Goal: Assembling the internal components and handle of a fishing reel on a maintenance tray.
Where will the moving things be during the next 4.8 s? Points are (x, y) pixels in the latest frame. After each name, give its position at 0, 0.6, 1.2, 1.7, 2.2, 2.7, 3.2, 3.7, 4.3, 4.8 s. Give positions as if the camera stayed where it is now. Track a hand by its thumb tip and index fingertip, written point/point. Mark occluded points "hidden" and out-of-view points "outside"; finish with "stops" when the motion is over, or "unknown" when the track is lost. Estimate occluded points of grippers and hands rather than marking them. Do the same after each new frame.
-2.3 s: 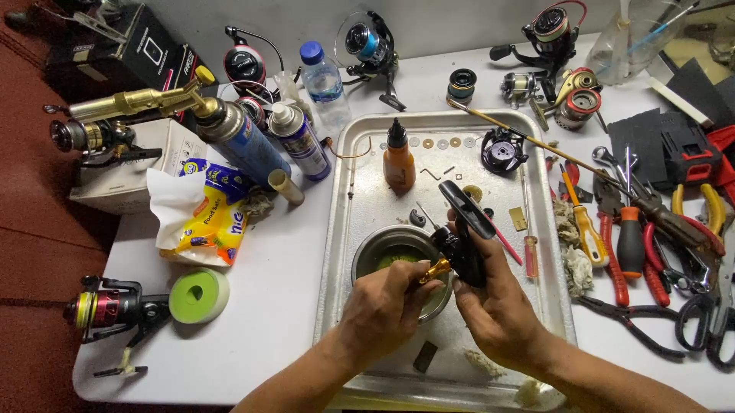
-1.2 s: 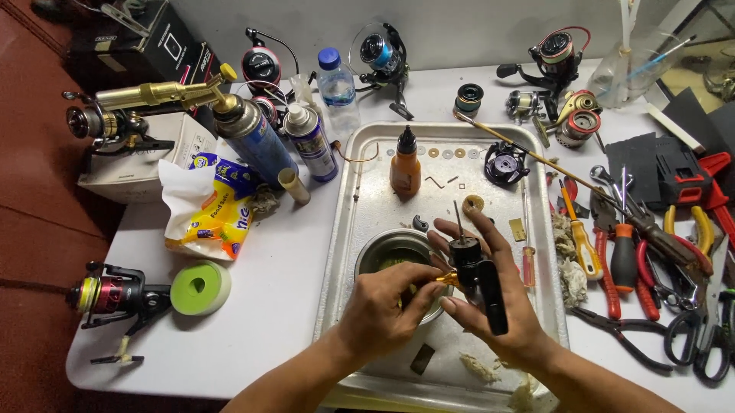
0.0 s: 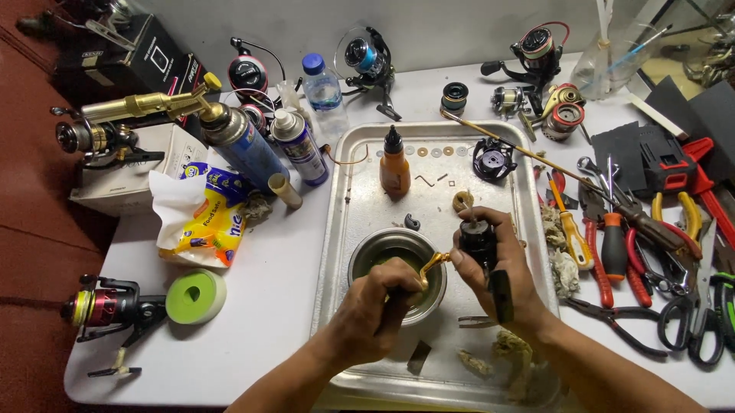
black fishing reel body: (480, 248) (492, 238) (469, 272) (497, 235) (511, 228) (469, 259) (379, 261) (335, 256) (356, 264) (364, 272)
gold crank handle with black knob: (426, 271) (443, 283) (414, 284) (445, 282) (410, 294) (402, 306) (375, 337) (364, 312) (401, 331) (402, 280)
left hand: (414, 295)/(413, 287) (442, 330)/(437, 310) (397, 265)/(391, 255) (431, 322)/(427, 302) (387, 286)/(380, 276) (390, 269)/(398, 265) (363, 278)/(396, 256) (309, 228)/(353, 242) (335, 234)/(386, 262) (351, 240)/(388, 265)
right hand: (452, 253)/(462, 218) (462, 245)/(473, 210) (444, 289)/(443, 250) (489, 237)/(481, 208) (498, 222)/(494, 196) (489, 243)/(448, 222) (357, 270)/(360, 187) (377, 305)/(355, 301) (405, 332)/(380, 312) (408, 295)/(405, 281)

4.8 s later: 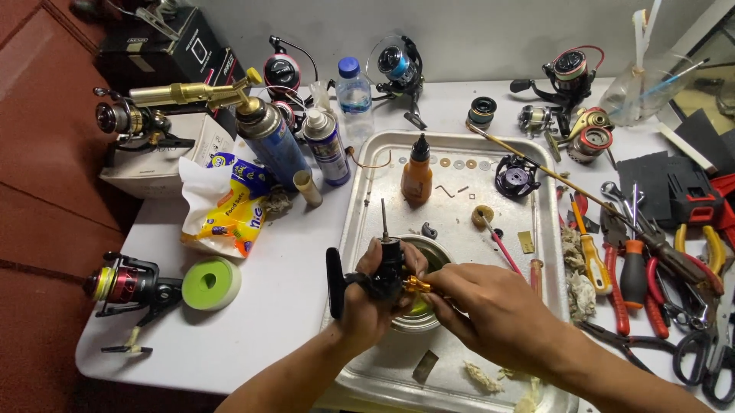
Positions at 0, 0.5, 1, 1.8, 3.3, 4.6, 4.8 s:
black fishing reel body: (387, 275) (403, 283) (410, 289) (385, 281) (388, 282) (396, 286) (388, 285)
gold crank handle with black knob: (423, 287) (431, 296) (440, 295) (437, 290) (442, 292) (453, 278) (446, 274)
left hand: (377, 243)/(411, 270) (407, 267)/(421, 282) (440, 298)/(430, 281) (414, 289)/(409, 277) (412, 288)/(411, 275) (417, 300)/(420, 286) (415, 303)/(411, 287)
right hand: (428, 303)/(425, 288) (436, 305)/(442, 302) (437, 314)/(442, 300) (445, 300)/(442, 270) (436, 296)/(434, 295) (477, 267)/(467, 237) (461, 259)/(454, 238)

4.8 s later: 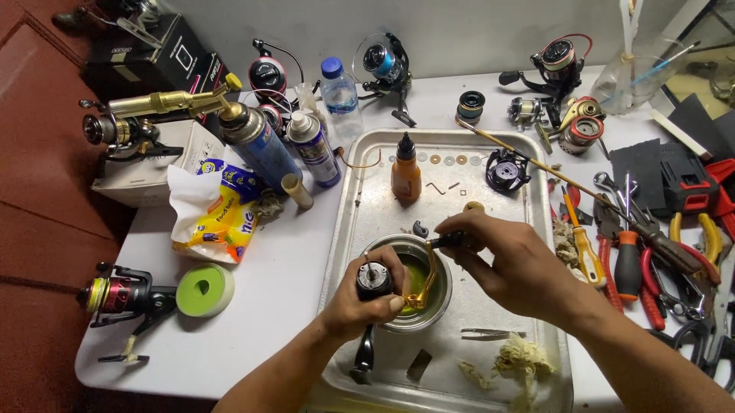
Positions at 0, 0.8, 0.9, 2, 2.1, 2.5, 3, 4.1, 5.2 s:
black fishing reel body: (373, 287) (358, 283) (348, 272) (352, 279) (371, 295) (339, 286) (371, 299) (348, 281) (353, 283)
gold crank handle with black knob: (432, 273) (418, 281) (404, 278) (414, 293) (426, 296) (397, 287) (423, 296) (409, 302) (411, 300)
left hand: (400, 303)/(396, 288) (383, 301)/(381, 286) (374, 284)/(371, 270) (382, 286)/(374, 270) (395, 307)/(394, 292) (372, 294)/(360, 277) (393, 312)/(393, 294) (376, 291)/(370, 274) (380, 294)/(376, 277)
right hand: (447, 257)/(438, 236) (434, 274)/(430, 259) (427, 293)/(423, 280) (436, 333)/(429, 314) (449, 299)/(439, 281) (417, 299)/(416, 291) (449, 300)/(438, 282) (417, 353)/(430, 342) (427, 348)/(444, 342)

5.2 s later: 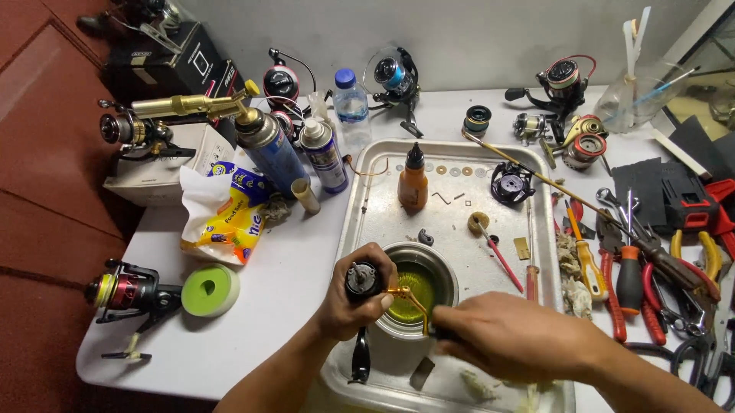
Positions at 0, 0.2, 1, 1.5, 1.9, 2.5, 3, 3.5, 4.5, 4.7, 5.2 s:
black fishing reel body: (363, 286) (370, 298) (364, 288) (374, 290) (373, 279) (377, 262) (380, 266) (374, 265) (399, 250) (411, 249) (401, 231)
gold crank handle with black knob: (418, 305) (433, 308) (422, 288) (434, 283) (431, 302) (432, 293) (439, 274) (432, 273) (449, 295) (467, 256) (441, 264)
left hand: (389, 298)/(385, 281) (396, 310)/(393, 294) (391, 303)/(386, 286) (398, 306)/(397, 287) (402, 288)/(394, 269) (403, 264)/(398, 257) (404, 272)/(399, 270) (402, 267)/(400, 265) (425, 255)/(421, 253) (437, 252)/(435, 249) (426, 235)/(422, 231)
right hand: (433, 353)/(449, 348) (461, 337)/(458, 330) (439, 294)/(448, 291) (454, 278)/(450, 263) (455, 344)/(459, 345) (451, 339)/(458, 335) (459, 266)/(456, 259) (451, 267)/(446, 260) (471, 352)/(470, 349) (490, 254)/(494, 245) (455, 291)/(452, 286)

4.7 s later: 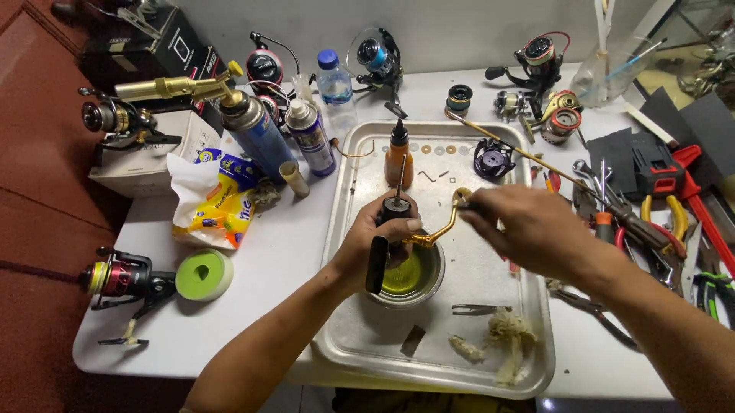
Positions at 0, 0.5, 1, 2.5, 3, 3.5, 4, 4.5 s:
black fishing reel body: (394, 219) (384, 204) (387, 203) (398, 212) (386, 205) (384, 204) (384, 202) (393, 209)
gold crank handle with black knob: (448, 226) (424, 236) (430, 242) (453, 217) (435, 223) (429, 238) (436, 234) (448, 225)
left hand: (419, 220)/(417, 219) (408, 206)/(404, 203) (409, 207)/(402, 204) (423, 222)/(414, 216) (412, 211)/(409, 205) (408, 208)/(404, 203) (408, 209)/(406, 202) (417, 217)/(413, 214)
right hand: (469, 222)/(472, 214) (438, 260)/(435, 256) (438, 290)/(445, 286) (472, 210)/(468, 198) (454, 230)/(466, 228) (444, 282)/(437, 285) (460, 275)/(459, 276) (479, 230)/(469, 227)

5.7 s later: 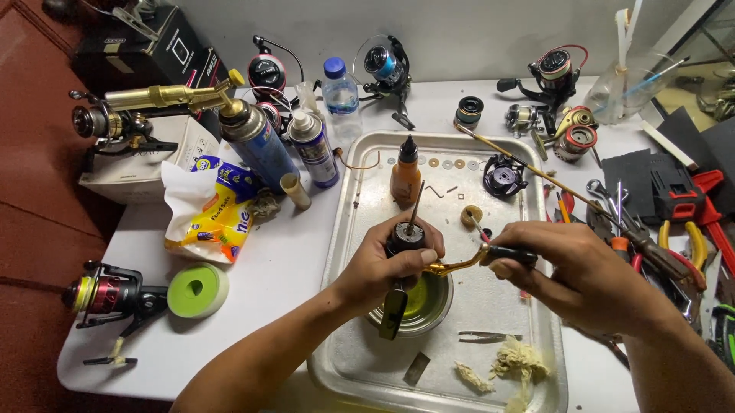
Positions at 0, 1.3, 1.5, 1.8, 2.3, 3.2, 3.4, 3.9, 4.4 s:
black fishing reel body: (407, 244) (399, 251) (385, 239) (398, 253) (394, 239) (396, 237) (401, 249) (398, 240) (400, 241)
gold crank handle with black knob: (469, 262) (450, 259) (443, 270) (440, 269) (438, 276) (445, 273) (461, 246) (456, 257) (458, 250)
left hand: (433, 254)/(432, 250) (425, 260)/(422, 250) (411, 246)/(405, 236) (426, 260)/(419, 255) (418, 248)/(414, 239) (422, 243)/(415, 237) (429, 258)/(425, 251) (401, 230)/(423, 223) (409, 227)/(421, 227)
right hand: (497, 270)/(497, 263) (462, 260)/(460, 247) (465, 321)/(477, 316) (453, 289)/(456, 285) (447, 330)/(462, 327) (471, 328)/(479, 326) (486, 240)/(482, 240) (489, 270)/(478, 265) (489, 253)/(480, 240)

